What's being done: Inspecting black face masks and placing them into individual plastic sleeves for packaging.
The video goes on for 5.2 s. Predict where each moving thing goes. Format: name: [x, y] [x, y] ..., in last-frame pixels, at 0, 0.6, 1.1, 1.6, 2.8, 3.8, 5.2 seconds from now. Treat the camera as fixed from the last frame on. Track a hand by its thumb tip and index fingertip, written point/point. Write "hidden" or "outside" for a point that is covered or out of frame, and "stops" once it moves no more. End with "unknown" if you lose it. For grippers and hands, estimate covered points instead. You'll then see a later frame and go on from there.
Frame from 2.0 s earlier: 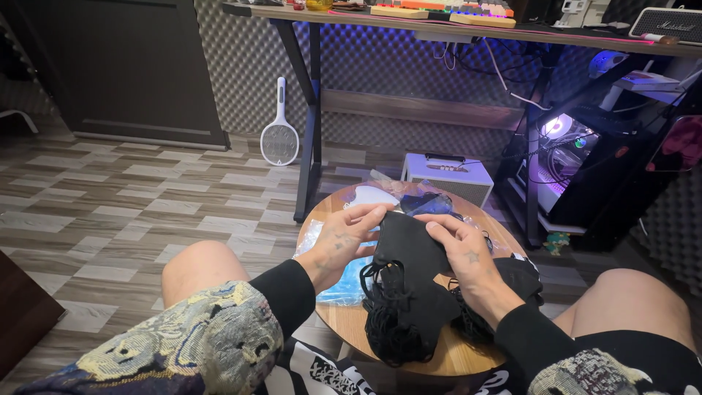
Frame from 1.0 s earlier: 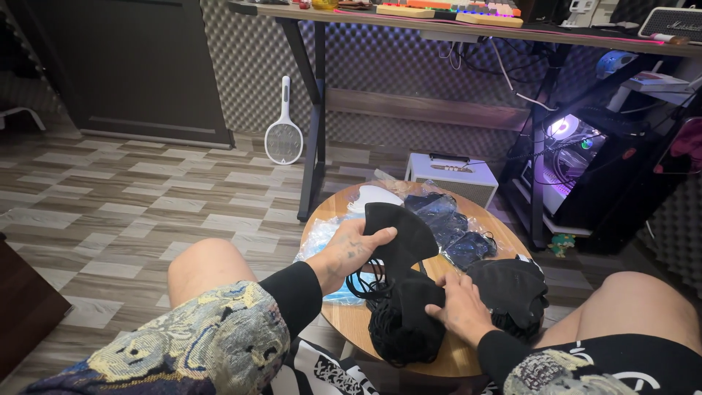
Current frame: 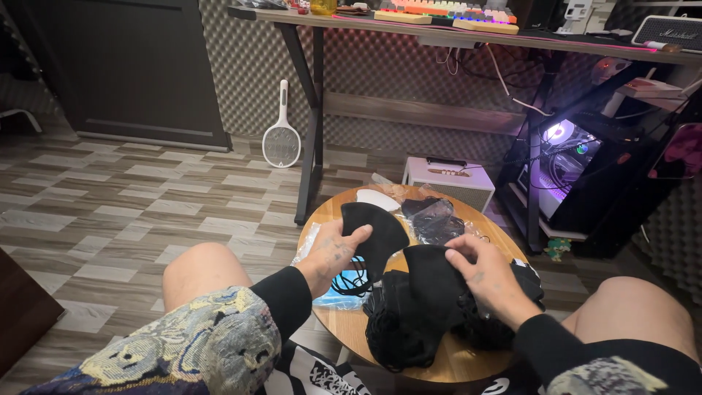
stack of black face masks: [375, 233] [371, 230] [393, 244] [401, 249] [405, 244] [385, 235] [379, 236]
black face mask: [434, 280] [412, 272] [409, 247] hidden hidden hidden hidden
black face mask: hidden hidden hidden hidden hidden [413, 301] [402, 252]
left hand: [372, 226]/[371, 230] [382, 225]/[377, 233] [407, 233]/[405, 250] [393, 227]/[397, 238] [407, 208]/[406, 220] [379, 230]/[380, 236] [391, 231]/[388, 242]
right hand: [447, 256]/[443, 250] [422, 247]/[415, 242] [419, 232]/[423, 228] [413, 223]/[411, 224] [423, 216]/[416, 212] [431, 306]/[441, 295] [413, 229]/[415, 230]

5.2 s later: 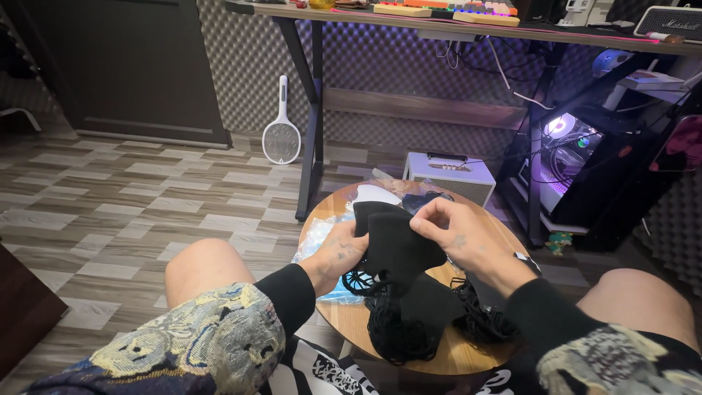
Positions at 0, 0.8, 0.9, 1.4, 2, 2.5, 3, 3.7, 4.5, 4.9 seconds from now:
stack of black face masks: [380, 230] [399, 238] [402, 237] [405, 240] [404, 239] [393, 231] [393, 231] [392, 231] [376, 228] [363, 225]
black face mask: hidden hidden hidden hidden hidden [416, 297] [416, 297] [416, 297] [427, 282] [418, 274]
left hand: [391, 225]/[388, 236] [397, 214]/[398, 215] [400, 213]/[400, 215] [380, 193]/[389, 194] [414, 229]/[410, 238] [386, 225]/[386, 233] [386, 226]/[388, 233] [386, 226]/[387, 232] [370, 223]/[369, 223] [359, 217]/[351, 220]
right hand: [414, 223]/[415, 224] [415, 210]/[411, 206] [416, 209]/[410, 205] [420, 215]/[406, 210] [421, 211]/[412, 206] [434, 290]/[437, 281] [432, 304]/[442, 285] [435, 303]/[444, 289] [441, 260]/[440, 269] [429, 246]/[421, 258]

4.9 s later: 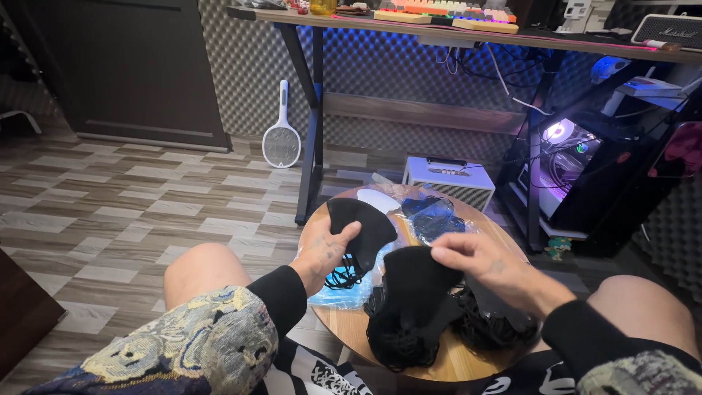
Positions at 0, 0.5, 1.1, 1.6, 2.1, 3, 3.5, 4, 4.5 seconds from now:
stack of black face masks: [363, 228] [386, 233] [401, 237] [407, 238] [404, 242] [379, 237] [375, 239] [368, 241] [385, 246]
black face mask: [418, 278] [405, 240] hidden hidden hidden hidden hidden hidden hidden
black face mask: hidden hidden hidden hidden hidden [414, 302] [419, 301] [427, 306] [403, 246]
left hand: [359, 221]/[351, 223] [403, 227]/[399, 238] [395, 211]/[401, 221] [381, 191]/[392, 195] [413, 225]/[407, 235] [368, 221]/[371, 225] [367, 223]/[369, 228] [366, 224]/[362, 226] [401, 227]/[398, 237]
right hand: [429, 249]/[421, 261] [417, 220]/[423, 222] [418, 213]/[420, 207] [420, 213]/[407, 210] [419, 211]/[407, 206] [431, 315]/[444, 292] [438, 297]/[447, 290] [437, 279]/[426, 286] [419, 234]/[422, 228]

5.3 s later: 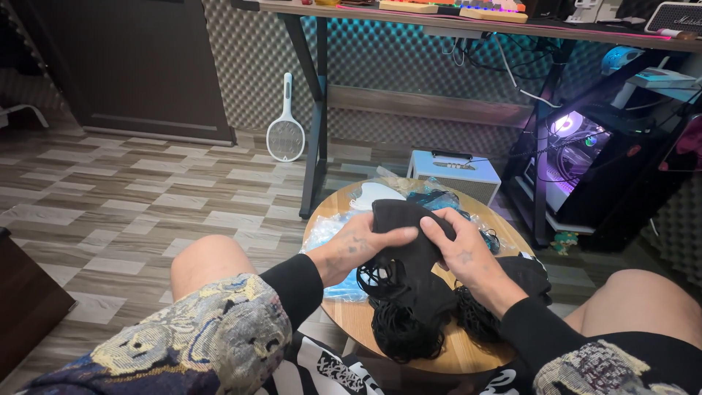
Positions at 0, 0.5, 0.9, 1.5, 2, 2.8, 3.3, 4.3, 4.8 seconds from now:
stack of black face masks: [407, 237] [401, 219] [388, 217] [385, 217] [386, 218] [373, 223] [392, 227] [415, 244] [412, 247]
black face mask: hidden hidden [416, 294] [416, 294] [416, 294] [432, 282] [407, 225] hidden hidden
left hand: [421, 235]/[412, 231] [398, 222]/[390, 224] [382, 218]/[382, 218] [381, 220]/[381, 218] [382, 221]/[382, 219] [372, 221]/[365, 224] [409, 230]/[401, 234] [391, 192]/[399, 193] [399, 201]/[401, 217]
right hand: [424, 219]/[422, 227] [452, 215]/[424, 232] [431, 296]/[439, 281] [433, 299]/[441, 280] [436, 296]/[446, 285] [455, 262]/[452, 256] [429, 215]/[433, 207] [430, 226]/[420, 220] [436, 226]/[422, 221]

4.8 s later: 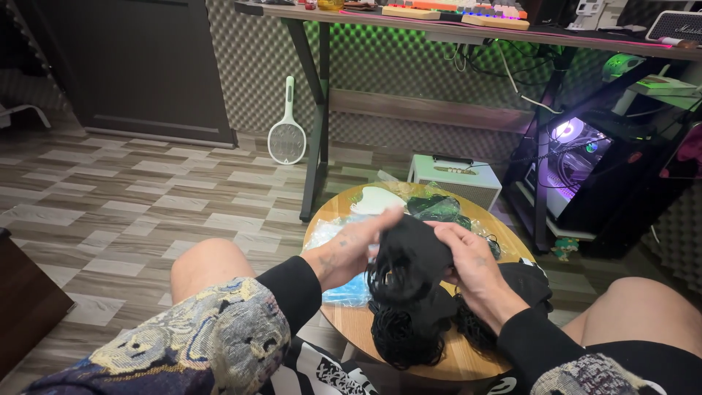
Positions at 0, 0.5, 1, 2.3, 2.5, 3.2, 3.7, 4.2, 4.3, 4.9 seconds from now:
stack of black face masks: [411, 252] [424, 262] [457, 261] [428, 271] [438, 262] [441, 274] [477, 238] [470, 221] [471, 217] [465, 227]
clear plastic sleeve: hidden [351, 249] [351, 249] [391, 221] [410, 218] [391, 271] [389, 260] [391, 267] [391, 270] [389, 277]
left hand: [399, 206]/[401, 222] [398, 253]/[389, 256] [318, 286]/[316, 284] [398, 204]/[381, 217] [393, 211]/[379, 216] [395, 236]/[401, 218] [398, 241]/[407, 218] [408, 247]/[420, 215] stops
right hand: [436, 231]/[422, 226] [428, 254]/[443, 271] [460, 256]/[481, 279] [436, 260]/[408, 265] [445, 253]/[414, 254] [442, 271]/[447, 280] [477, 237]/[472, 235] [459, 223]/[459, 220] [464, 221]/[463, 217] [463, 230]/[462, 227]

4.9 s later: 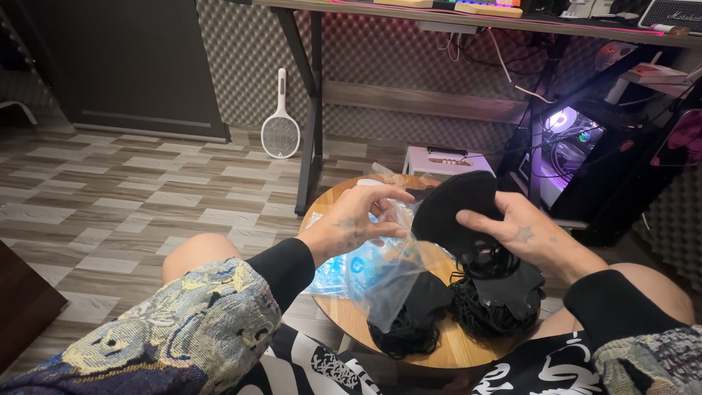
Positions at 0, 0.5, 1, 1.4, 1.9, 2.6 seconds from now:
stack of black face masks: [457, 216] [456, 218] [456, 220] [441, 259] [412, 279] [423, 233]
clear plastic sleeve: [382, 268] [386, 265] [388, 269] [388, 278] [392, 286] [428, 237]
left hand: [405, 236]/[415, 202] [409, 248]/[420, 209] [410, 247]/[419, 205] [416, 256]/[425, 213] [423, 253]/[437, 207] [432, 229]/[413, 217]
right hand: [456, 220]/[455, 216] [454, 218]/[453, 216] [452, 222]/[459, 233] [429, 273]/[444, 267] [425, 269]/[426, 278] [433, 229]/[431, 228]

